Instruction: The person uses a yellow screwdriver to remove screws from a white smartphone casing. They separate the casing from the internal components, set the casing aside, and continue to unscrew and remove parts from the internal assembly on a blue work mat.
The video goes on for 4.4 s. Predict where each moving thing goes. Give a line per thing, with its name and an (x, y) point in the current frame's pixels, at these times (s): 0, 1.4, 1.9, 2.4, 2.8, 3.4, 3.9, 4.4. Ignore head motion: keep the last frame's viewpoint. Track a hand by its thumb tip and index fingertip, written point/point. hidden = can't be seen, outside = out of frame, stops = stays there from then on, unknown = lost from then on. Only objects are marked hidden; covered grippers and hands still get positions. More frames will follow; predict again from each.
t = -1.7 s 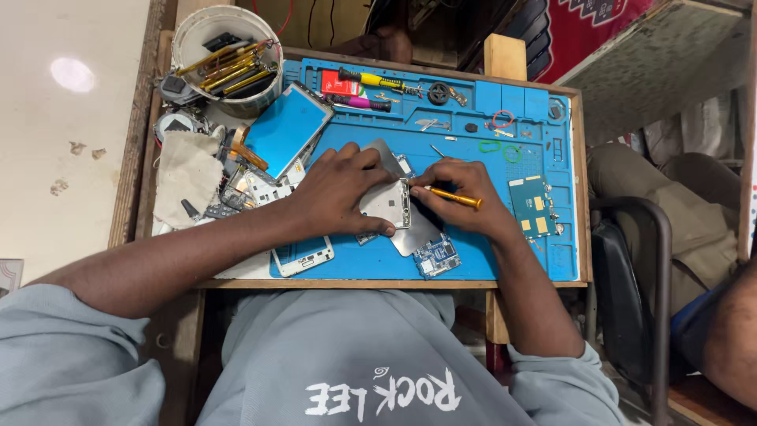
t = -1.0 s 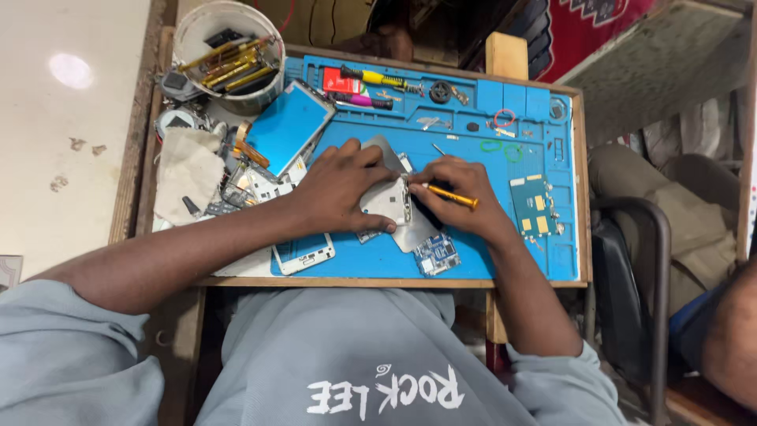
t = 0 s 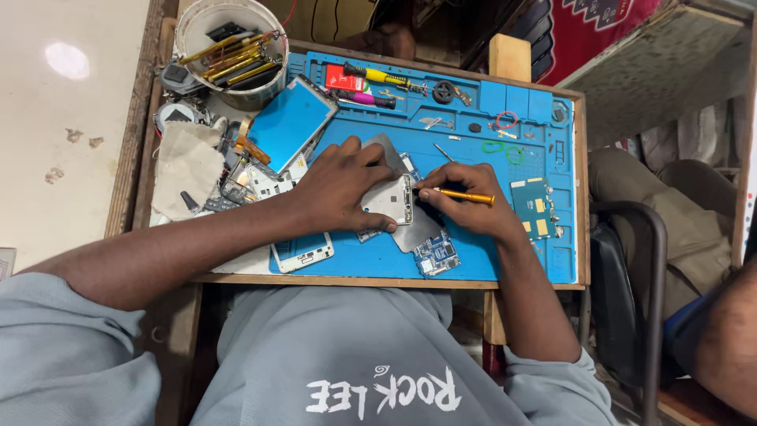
gold-yellow screwdriver: (459, 195) (450, 199) (459, 195) (451, 200) (447, 203) (434, 207) (432, 208) (428, 202)
white smartphone casing with silver plate: (383, 201) (382, 199) (383, 199) (381, 194) (379, 191) stops
left hand: (392, 234)/(388, 180) (389, 233)/(393, 176) (394, 232)/(392, 175) (392, 231)/(385, 172) (390, 229)/(384, 169) (394, 223)/(384, 165) (391, 226)/(386, 171) (390, 224)/(384, 163)
right hand: (422, 194)/(421, 187) (414, 195)/(419, 186) (421, 187)/(435, 177) (427, 201)/(425, 185) (420, 200)/(424, 189) (410, 199)/(414, 190) (410, 197)/(410, 188) (407, 202)/(418, 186)

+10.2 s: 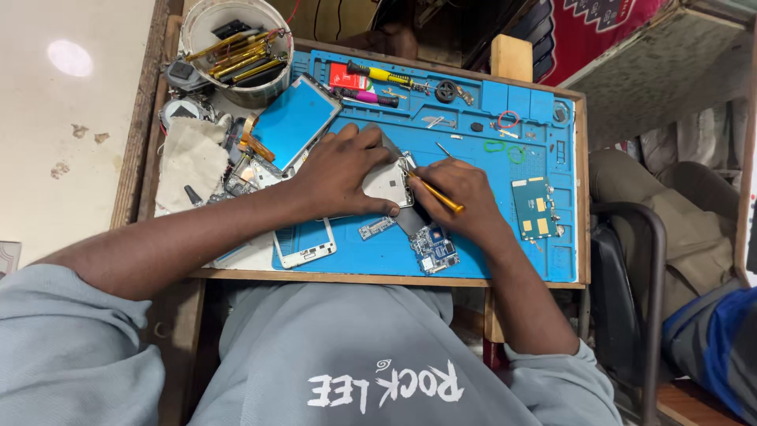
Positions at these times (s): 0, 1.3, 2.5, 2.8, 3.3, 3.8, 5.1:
left hand: (395, 217)/(387, 162) (396, 217)/(389, 158) (395, 214)/(389, 159) (389, 220)/(384, 169) (387, 224)/(385, 170) (386, 224)/(385, 171) (382, 228)/(388, 175)
right hand: (412, 185)/(416, 177) (413, 181)/(417, 172) (419, 189)/(422, 180) (413, 196)/(415, 178) (421, 202)/(421, 185) (422, 197)/(423, 182) (422, 195)/(421, 185)

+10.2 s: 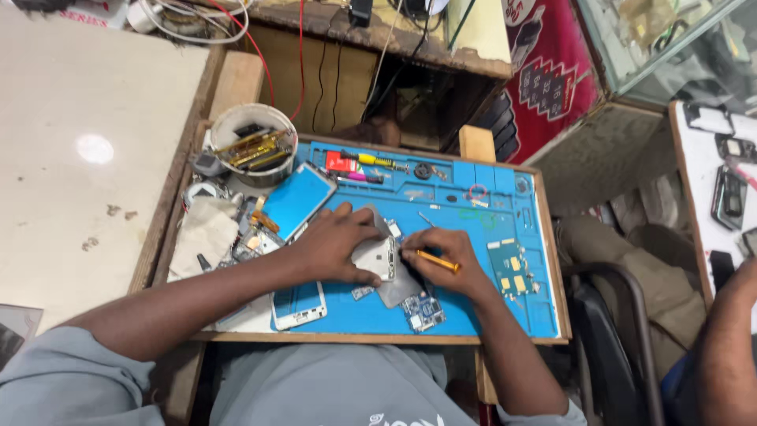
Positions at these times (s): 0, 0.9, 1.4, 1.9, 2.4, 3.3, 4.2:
gold-yellow screwdriver: (432, 258) (433, 254) (433, 251) (430, 253) (426, 253) (419, 254) (425, 244)
right hand: (410, 258)/(408, 250) (409, 258)/(406, 249) (405, 250)/(407, 246) (404, 255)/(405, 248) (400, 248)/(404, 244) (398, 252)/(396, 245) (397, 240)/(404, 237)

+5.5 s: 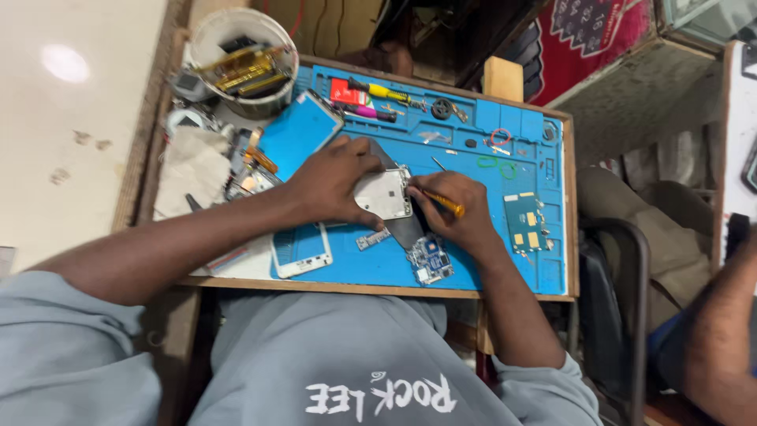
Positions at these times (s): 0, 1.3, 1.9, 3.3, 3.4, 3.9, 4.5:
gold-yellow screwdriver: (439, 199) (441, 192) (450, 196) (468, 210) (456, 221) (443, 225) (424, 208)
white smartphone casing with silver plate: (376, 195) (394, 212) (408, 200) (410, 212) (408, 212) (405, 212) (401, 211)
left hand: (376, 232)/(378, 170) (383, 205)/(367, 160) (385, 200)/(385, 175) (376, 240)/(414, 159) (376, 238)/(414, 159) (373, 240)/(391, 185) (381, 239)/(388, 182)
right hand: (413, 192)/(416, 187) (412, 191)/(418, 166) (415, 197)/(423, 171) (423, 196)/(419, 198) (414, 203)/(410, 195) (398, 212)/(418, 213) (412, 215)/(411, 196)

